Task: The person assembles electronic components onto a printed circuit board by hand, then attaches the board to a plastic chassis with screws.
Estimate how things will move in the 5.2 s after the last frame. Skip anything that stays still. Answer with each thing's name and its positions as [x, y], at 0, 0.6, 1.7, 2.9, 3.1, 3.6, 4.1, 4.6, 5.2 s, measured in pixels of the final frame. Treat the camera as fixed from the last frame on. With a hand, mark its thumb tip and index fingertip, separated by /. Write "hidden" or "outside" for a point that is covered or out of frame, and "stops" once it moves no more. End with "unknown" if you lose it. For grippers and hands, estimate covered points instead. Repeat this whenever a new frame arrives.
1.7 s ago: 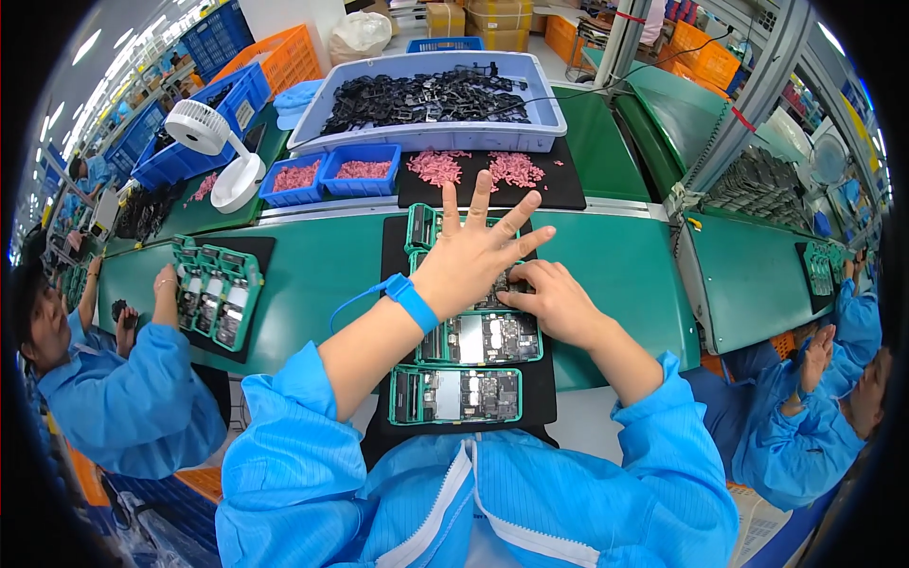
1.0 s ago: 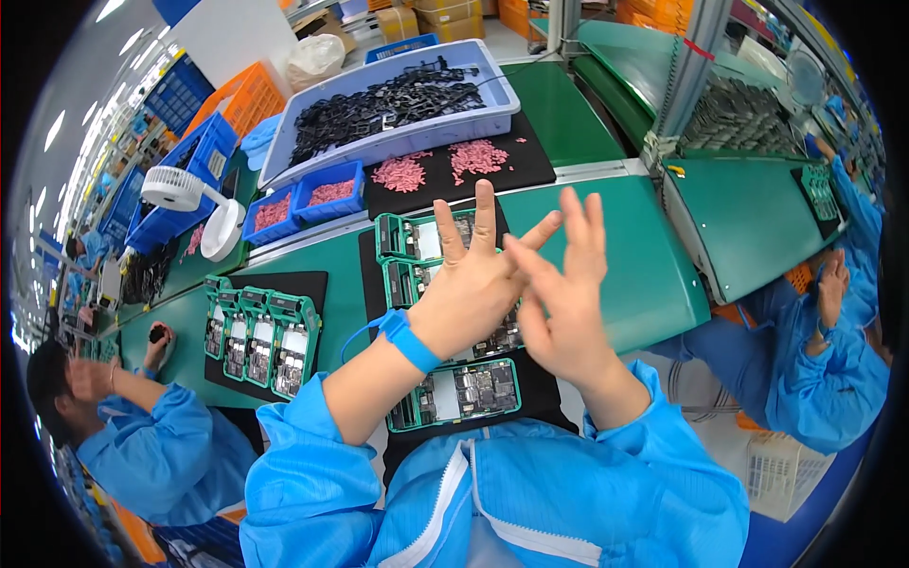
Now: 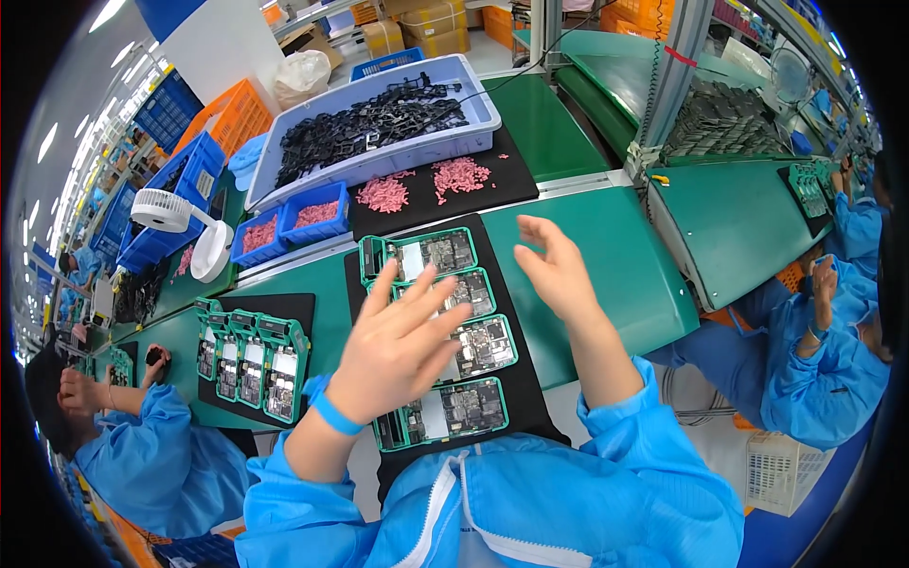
black tray with four green phone chassis: [443, 327] [444, 326] [672, 252] [661, 248] stops
black tray with four green phone chassis: [251, 358] [251, 358] [251, 358] [251, 358] [278, 354] [244, 363] [343, 356] [433, 342] [473, 346]
left hand: [447, 351]/[463, 315] [441, 390]/[428, 330] [462, 393]/[480, 339] [235, 406]/[230, 384] [215, 337]/[204, 330] [204, 337]/[195, 331] [272, 345]/[252, 342] [343, 423]/[342, 412] [459, 448]/[476, 439]
right hand: [515, 250]/[517, 216] [454, 238]/[468, 222] [742, 242]/[753, 243] [525, 327]/[523, 302] [524, 341]/[519, 320] [491, 342]/[489, 322] [438, 375]/[450, 331] [497, 255]/[493, 237] [530, 226]/[527, 228]

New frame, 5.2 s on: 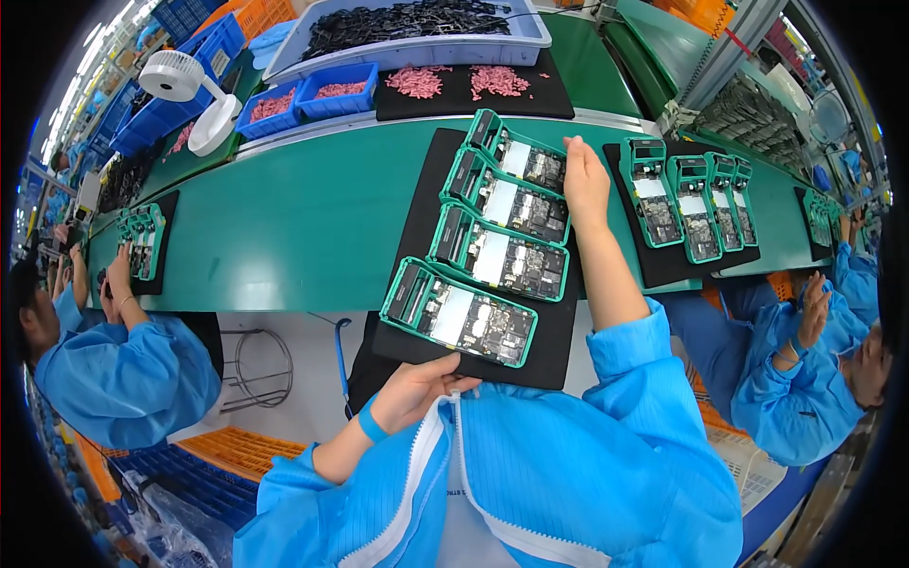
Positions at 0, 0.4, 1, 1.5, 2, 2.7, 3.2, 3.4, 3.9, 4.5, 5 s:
black tray with four green phone chassis: [486, 248] [469, 227] [467, 222] stops
left hand: [453, 355]/[470, 350] [453, 333]/[470, 326] [428, 331]/[375, 241] [436, 356]/[415, 256] [311, 81]/[311, 78] [437, 97]/[430, 96] [433, 98]/[423, 97] [438, 98]/[429, 96] [498, 151]/[496, 150] [492, 153]/[490, 152] [486, 157]/[502, 155]
right hand: [569, 142]/[562, 147] [535, 108]/[525, 118] [543, 108]/[519, 110] [517, 113]/[516, 104] [454, 105]/[458, 102] [542, 119]/[544, 118] [544, 155]/[547, 155] [540, 153]/[545, 153] [536, 150]/[539, 151] [540, 149]/[537, 150] [532, 161]/[534, 159]

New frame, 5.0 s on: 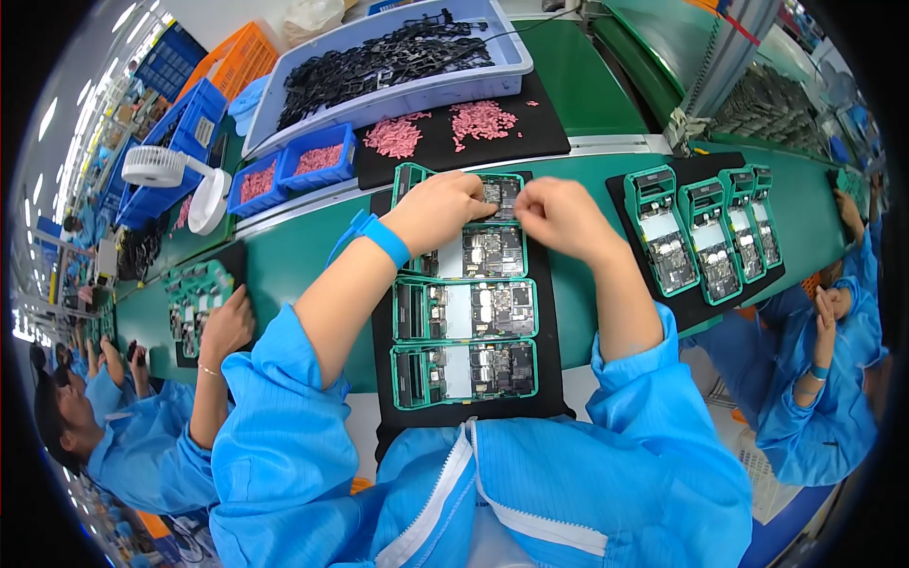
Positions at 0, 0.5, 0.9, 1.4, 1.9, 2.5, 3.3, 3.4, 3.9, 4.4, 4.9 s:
left hand: [474, 215]/[492, 209] [494, 217]/[475, 209] [495, 217]/[477, 209] [492, 217]/[481, 211] [415, 128]/[413, 123] [512, 138]/[515, 135] [515, 142]/[514, 140] [513, 142]/[511, 141] [482, 181]/[481, 180] [489, 184]/[483, 184] [488, 191]/[483, 193]
right hand: [523, 215]/[525, 211] [507, 260]/[511, 258] [512, 258]/[509, 256] [525, 273]/[502, 267] [524, 137]/[530, 138] [537, 135]/[536, 134] [536, 140]/[536, 142] [536, 140]/[535, 142] [538, 141]/[537, 139] [538, 141]/[536, 139] [530, 175]/[534, 173]

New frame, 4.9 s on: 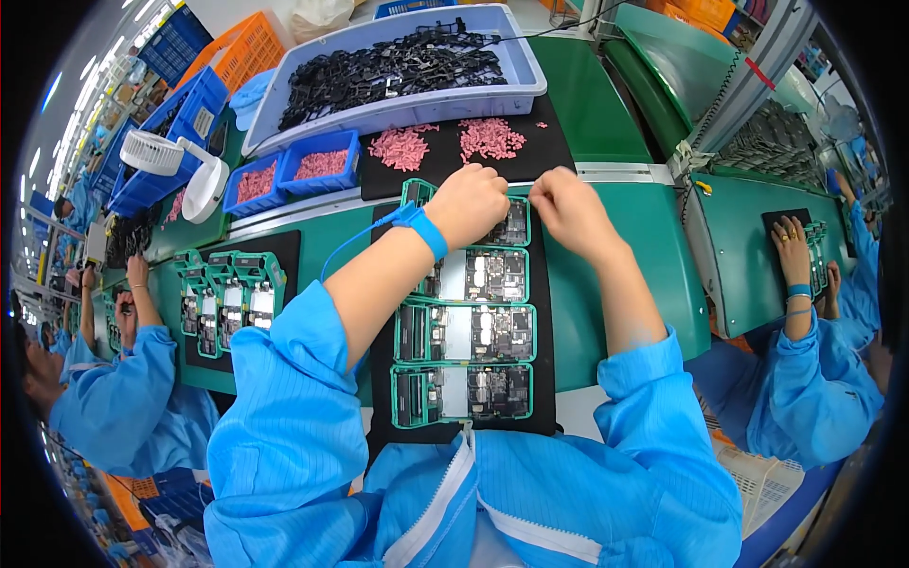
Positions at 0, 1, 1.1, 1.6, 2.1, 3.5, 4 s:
left hand: [494, 211]/[489, 212] [496, 214]/[502, 209] [495, 216]/[500, 211] [486, 210]/[501, 206] [487, 212]/[504, 206] [490, 242]/[488, 239] [459, 203]/[454, 200]
right hand: [538, 198]/[542, 197] [521, 268]/[518, 263] [523, 267]/[514, 262] [518, 260]/[519, 253] [514, 254]/[518, 251] stops

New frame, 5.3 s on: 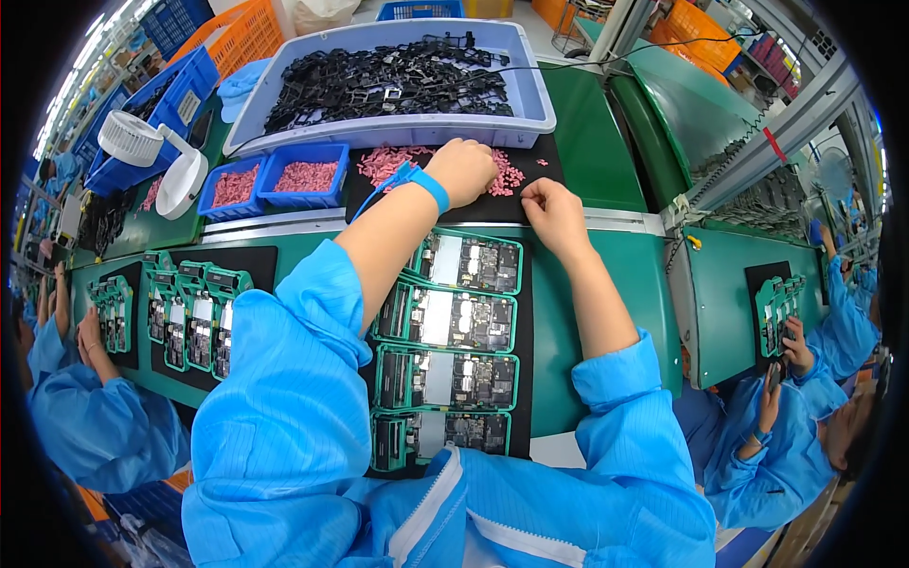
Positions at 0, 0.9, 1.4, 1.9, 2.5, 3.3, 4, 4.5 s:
left hand: [479, 186]/[482, 185] [479, 193]/[475, 189] [479, 197]/[478, 195] [475, 283]/[471, 282] [460, 306]/[455, 302] [479, 345]/[476, 344] [478, 361]/[473, 359] [320, 464]/[330, 451]
right hand: [525, 201]/[528, 196] [512, 192]/[517, 192] [522, 190]/[526, 190] [525, 293]/[526, 291] [534, 300]/[534, 295] [534, 301]/[537, 297] [534, 336]/[537, 335] [503, 404]/[504, 403]

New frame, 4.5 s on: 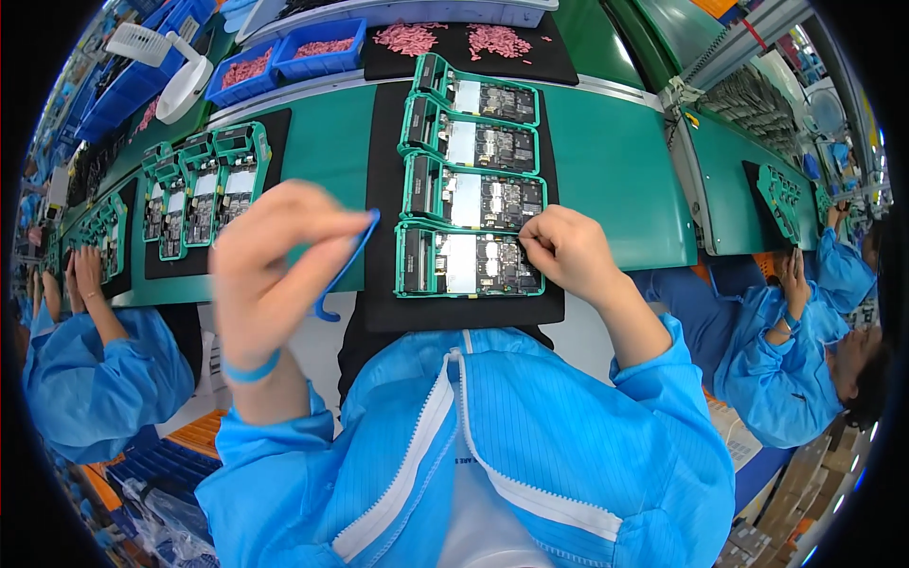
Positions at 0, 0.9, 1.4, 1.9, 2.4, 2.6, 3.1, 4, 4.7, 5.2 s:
black tray with four green phone chassis: [469, 182] [469, 182] [498, 194] [487, 202] [683, 194] [678, 193] [701, 174] stops
black tray with four green phone chassis: [209, 192] [209, 192] [235, 203] [220, 212] [302, 204] [337, 213] [423, 210] [455, 183] [452, 168] [452, 168]
left hand: [341, 248]/[355, 226] [157, 232]/[156, 219] [174, 190]/[151, 202] [169, 201]/[153, 203] [218, 199]/[193, 203] [238, 241]/[221, 235] [351, 323]/[352, 315] [386, 333]/[332, 273] [257, 277]/[242, 242] [418, 23]/[409, 21]
right hand: [531, 243]/[533, 240] [553, 227]/[538, 211] [566, 117]/[569, 118] [576, 147]/[574, 146] [749, 238]/[745, 234] [745, 231]/[739, 229] [677, 180]/[676, 162] [533, 111]/[527, 102] [522, 67]/[529, 67] [524, 66]/[533, 69]

